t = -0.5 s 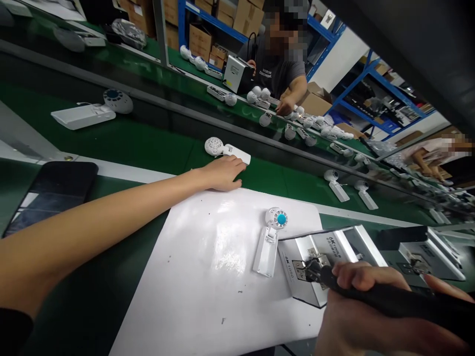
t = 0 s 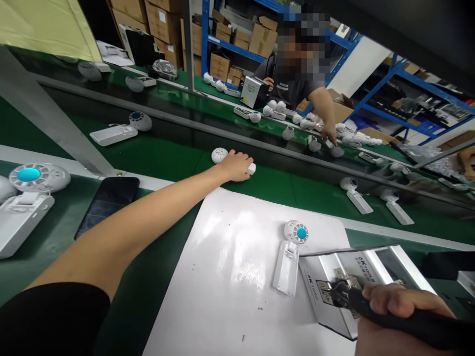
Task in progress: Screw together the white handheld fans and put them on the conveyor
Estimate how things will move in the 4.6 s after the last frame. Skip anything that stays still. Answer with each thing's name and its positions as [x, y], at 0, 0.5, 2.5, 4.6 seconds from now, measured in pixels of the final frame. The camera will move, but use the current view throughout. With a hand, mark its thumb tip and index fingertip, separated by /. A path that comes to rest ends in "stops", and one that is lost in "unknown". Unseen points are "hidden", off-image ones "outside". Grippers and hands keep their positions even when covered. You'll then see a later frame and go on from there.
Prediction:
black electric screwdriver: [456, 333] [457, 325] [357, 258] hidden
white handheld fan: [232, 161] [287, 218] [264, 256] [156, 158]
white handheld fan: [355, 195] [355, 195] [355, 195] [261, 170]
left hand: [252, 177]/[252, 166] [267, 229]/[271, 236] [249, 322]/[274, 311] [271, 195]/[270, 186]

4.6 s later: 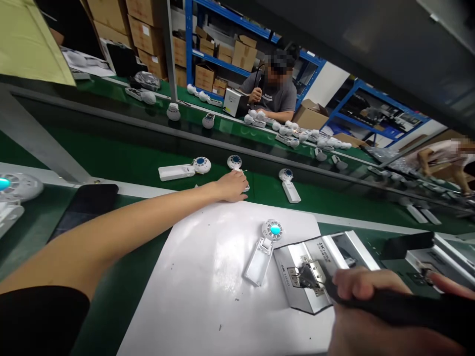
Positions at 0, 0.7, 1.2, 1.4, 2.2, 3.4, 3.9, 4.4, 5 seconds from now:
black electric screwdriver: hidden [292, 238] [266, 210] [258, 215] [303, 241] [338, 292] [377, 299] [305, 285] [253, 210]
white handheld fan: [237, 172] [239, 249] [238, 249] [236, 251] [239, 253] [257, 189] [244, 182] stops
white handheld fan: [289, 185] [289, 185] [289, 185] [289, 185] [289, 185] [289, 185] [204, 171] [208, 218] [222, 247]
left hand: [249, 195]/[248, 186] [227, 304]/[228, 301] [225, 309]/[230, 304] [224, 308]/[232, 302] [227, 310]/[230, 305] [245, 207]/[246, 200] [204, 188]/[203, 181] [219, 256]/[219, 258] [225, 309]/[222, 306]

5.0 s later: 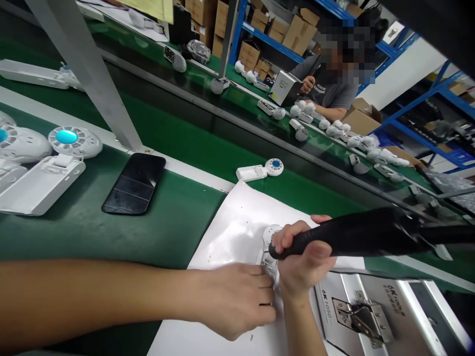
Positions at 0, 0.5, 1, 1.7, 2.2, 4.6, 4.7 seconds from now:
black electric screwdriver: [349, 235] outside [446, 350] [372, 256] outside outside [447, 353]
white handheld fan: [309, 270] [309, 270] [309, 270] [309, 270] [309, 270] [290, 289] [290, 289]
white handheld fan: [268, 253] [282, 263] [275, 262] [273, 262] [272, 200] [208, 134] [208, 134]
left hand: [261, 320]/[258, 316] [262, 321]/[258, 320] [262, 325]/[258, 318] [261, 326]/[259, 317] [262, 215]/[256, 210] outside/[275, 351] outside/[275, 350]
right hand: [334, 248]/[318, 225] outside outside/[451, 299] [344, 252]/[331, 236] outside outside/[456, 327] outside/[441, 314]

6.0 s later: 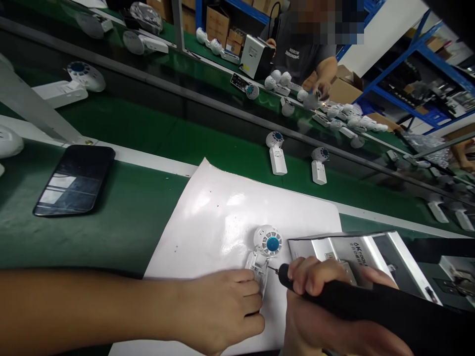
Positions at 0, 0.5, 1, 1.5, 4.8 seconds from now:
black electric screwdriver: [379, 307] outside outside [414, 325] outside
white handheld fan: [260, 260] [264, 254] [264, 254] [259, 262] outside
white handheld fan: [276, 152] [276, 152] [276, 152] [276, 152] [251, 158]
white handheld fan: [319, 165] [319, 165] [319, 165] [319, 165] [265, 164]
left hand: [243, 335]/[246, 325] [289, 324]/[282, 291] [412, 255]/[410, 246] [251, 334]/[251, 327] [258, 185]/[254, 186]
right hand: outside/[350, 269] outside unknown

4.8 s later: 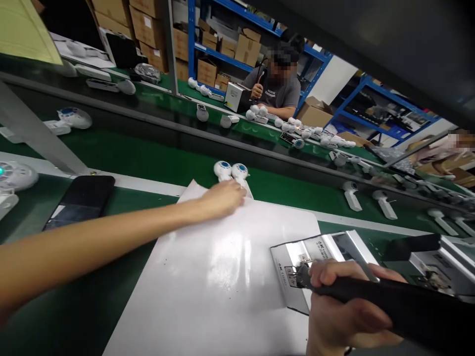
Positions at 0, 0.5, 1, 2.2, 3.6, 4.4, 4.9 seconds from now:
black electric screwdriver: [393, 300] [314, 285] [257, 254] [303, 274] [362, 295] [303, 242] [315, 250]
white handheld fan: [224, 177] [227, 268] [223, 273] [226, 262] [214, 165] [182, 163] [182, 163]
white handheld fan: [242, 181] [239, 293] [239, 293] [239, 293] [239, 293] [251, 264] [252, 267]
left hand: [241, 199]/[239, 201] [235, 337]/[232, 331] [232, 354]/[232, 347] [237, 320]/[232, 322] [210, 177]/[219, 169] [240, 336]/[248, 324] [240, 336]/[245, 329]
right hand: [404, 316]/[381, 266] [339, 293]/[326, 245] [262, 275]/[264, 233] [329, 295]/[298, 262] [425, 336]/[375, 266] [296, 256]/[288, 229] [296, 271]/[295, 236]

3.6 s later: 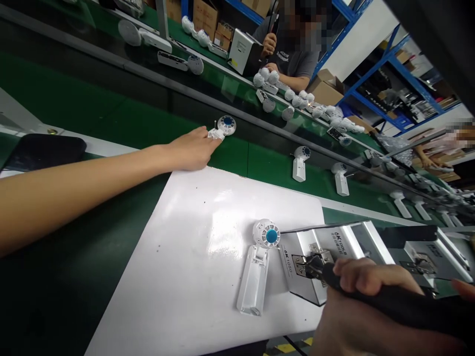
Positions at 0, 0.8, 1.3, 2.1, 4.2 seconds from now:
black electric screwdriver: [401, 302] [344, 241] [368, 256] [366, 265] hidden
white handheld fan: [217, 133] [175, 121] stops
white handheld fan: [258, 265] [255, 249] [256, 253] [256, 253] [125, 96]
white handheld fan: [300, 162] [300, 162] [300, 162] [300, 162] [265, 151]
white handheld fan: [340, 178] [340, 178] [340, 178] [340, 178] [285, 156]
left hand: [209, 150]/[220, 141] [241, 320]/[250, 309] [241, 320]/[247, 314] [242, 326]/[247, 315] [270, 184]/[270, 174]
right hand: outside/[421, 271] [341, 262]/[314, 220] [343, 284]/[328, 230] [384, 288]/[342, 235] unknown

